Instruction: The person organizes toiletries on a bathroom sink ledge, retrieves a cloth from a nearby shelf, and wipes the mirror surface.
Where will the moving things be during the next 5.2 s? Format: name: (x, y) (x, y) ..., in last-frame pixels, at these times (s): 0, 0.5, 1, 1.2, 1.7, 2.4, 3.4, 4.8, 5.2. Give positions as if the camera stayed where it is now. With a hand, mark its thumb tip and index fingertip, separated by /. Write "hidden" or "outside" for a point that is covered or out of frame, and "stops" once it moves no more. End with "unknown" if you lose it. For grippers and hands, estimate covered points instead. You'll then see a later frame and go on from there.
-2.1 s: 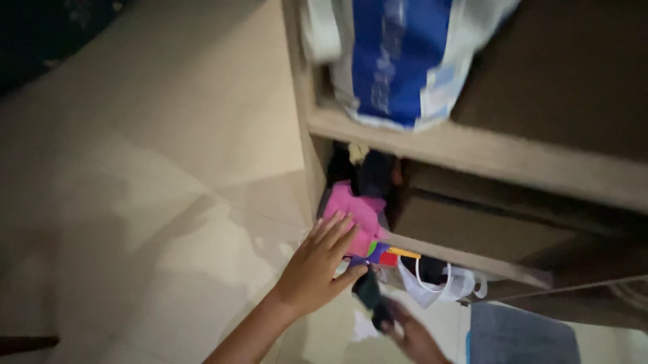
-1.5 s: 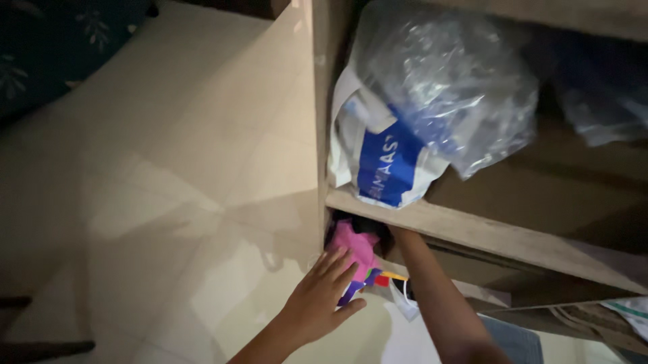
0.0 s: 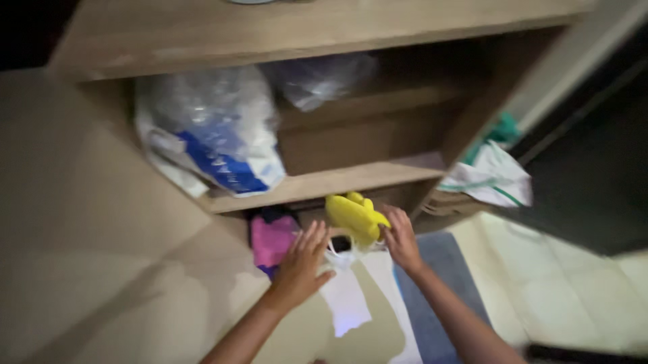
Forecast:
yellow cleaning cloth: (355, 217) (599, 354) outside outside hidden hidden hidden hidden hidden
left hand: (337, 275)/(331, 228) outside/(621, 305) outside outside unknown
right hand: (383, 225)/(390, 212) outside/(623, 305) outside unknown

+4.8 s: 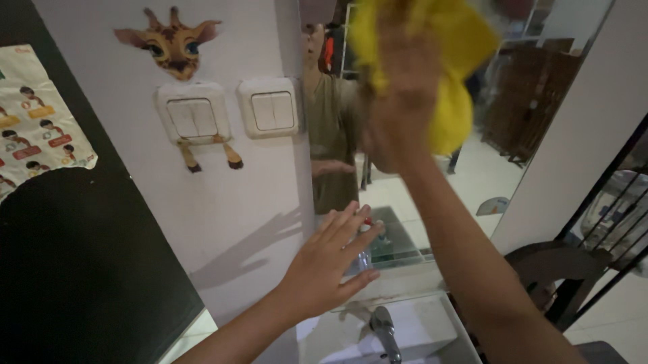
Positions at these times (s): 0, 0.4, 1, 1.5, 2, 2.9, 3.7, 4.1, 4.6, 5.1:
yellow cleaning cloth: (435, 66) (394, 54) (555, 78) (379, 152) (490, 160) (374, 238) (494, 244) (413, 289) (451, 286) (471, 288)
left hand: (377, 274)/(380, 227) (374, 275)/(377, 226) (374, 283)/(375, 234) (371, 299)/(369, 249) (370, 317)/(367, 267) (360, 318)/(356, 269) (353, 323)/(350, 276) (340, 327)/(334, 280) (367, 330)/(363, 283) (390, 336)/(384, 289)
right hand: (374, 73)/(386, 30) (370, 63)/(317, 35) (518, 60)/(543, 32) (350, 177)/(336, 156) (469, 183)/(470, 155) (356, 267)/(345, 254) (470, 260)/(476, 225) (374, 300)/(374, 270) (450, 304)/(424, 279) (496, 283)/(488, 269)

